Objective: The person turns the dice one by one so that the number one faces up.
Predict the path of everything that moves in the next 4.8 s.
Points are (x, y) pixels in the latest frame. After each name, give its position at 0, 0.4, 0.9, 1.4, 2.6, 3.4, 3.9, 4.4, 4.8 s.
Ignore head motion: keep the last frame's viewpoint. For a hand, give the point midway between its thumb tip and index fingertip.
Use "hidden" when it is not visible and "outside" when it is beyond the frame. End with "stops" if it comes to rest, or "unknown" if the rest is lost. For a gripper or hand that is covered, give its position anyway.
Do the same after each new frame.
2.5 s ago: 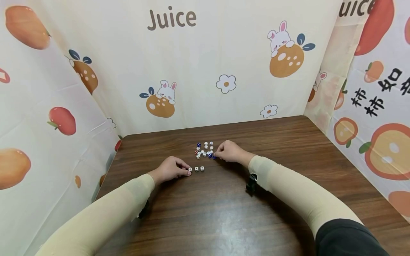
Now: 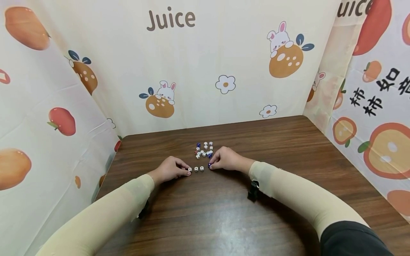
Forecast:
right hand: (210, 169) (208, 171) (207, 171) (208, 171) (211, 159) (209, 158) (209, 161) stops

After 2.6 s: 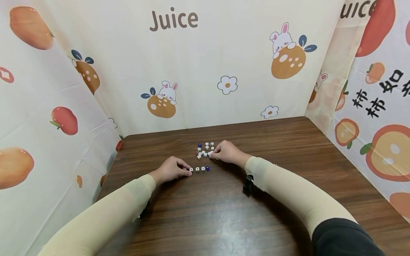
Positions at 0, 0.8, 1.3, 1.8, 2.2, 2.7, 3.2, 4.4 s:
blue die: (211, 156) (211, 157) (212, 158) (213, 159) (213, 158) (213, 158) (215, 163) (213, 168)
right hand: (212, 159) (211, 159) (210, 161) (212, 162) (213, 162) (213, 162) (215, 166) (214, 171)

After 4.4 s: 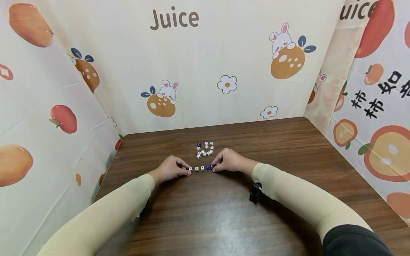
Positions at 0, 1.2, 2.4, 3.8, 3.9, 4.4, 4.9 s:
right hand: (213, 170) (212, 154) (212, 154) (215, 154) (215, 155) stops

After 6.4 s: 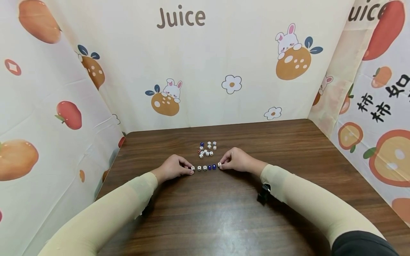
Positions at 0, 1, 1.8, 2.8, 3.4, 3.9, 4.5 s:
right hand: (221, 169) (220, 170) (221, 170) (217, 148) (214, 148) (215, 150) (215, 153)

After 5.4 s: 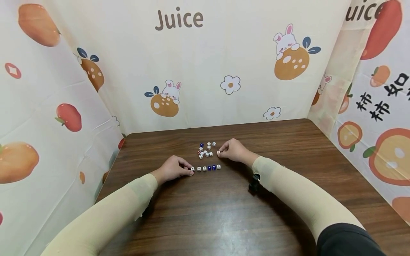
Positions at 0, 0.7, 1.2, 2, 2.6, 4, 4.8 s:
white die: (218, 153) (225, 162) (224, 166) stops
right hand: (219, 156) (226, 166) (226, 170) (225, 171) (224, 161) (212, 152) (213, 155)

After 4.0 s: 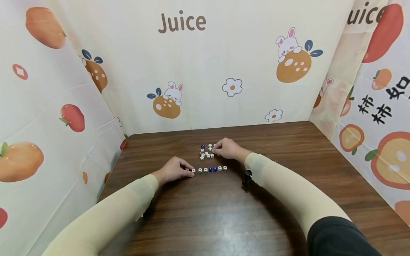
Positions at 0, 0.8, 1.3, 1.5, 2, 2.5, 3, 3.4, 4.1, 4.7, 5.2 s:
white die: (212, 156) (212, 155) (214, 155) (215, 155) (215, 156) (218, 156) (230, 159) (231, 165) stops
right hand: (213, 154) (215, 156) (218, 156) (217, 155) (216, 159) (219, 159) (230, 163) (232, 169) stops

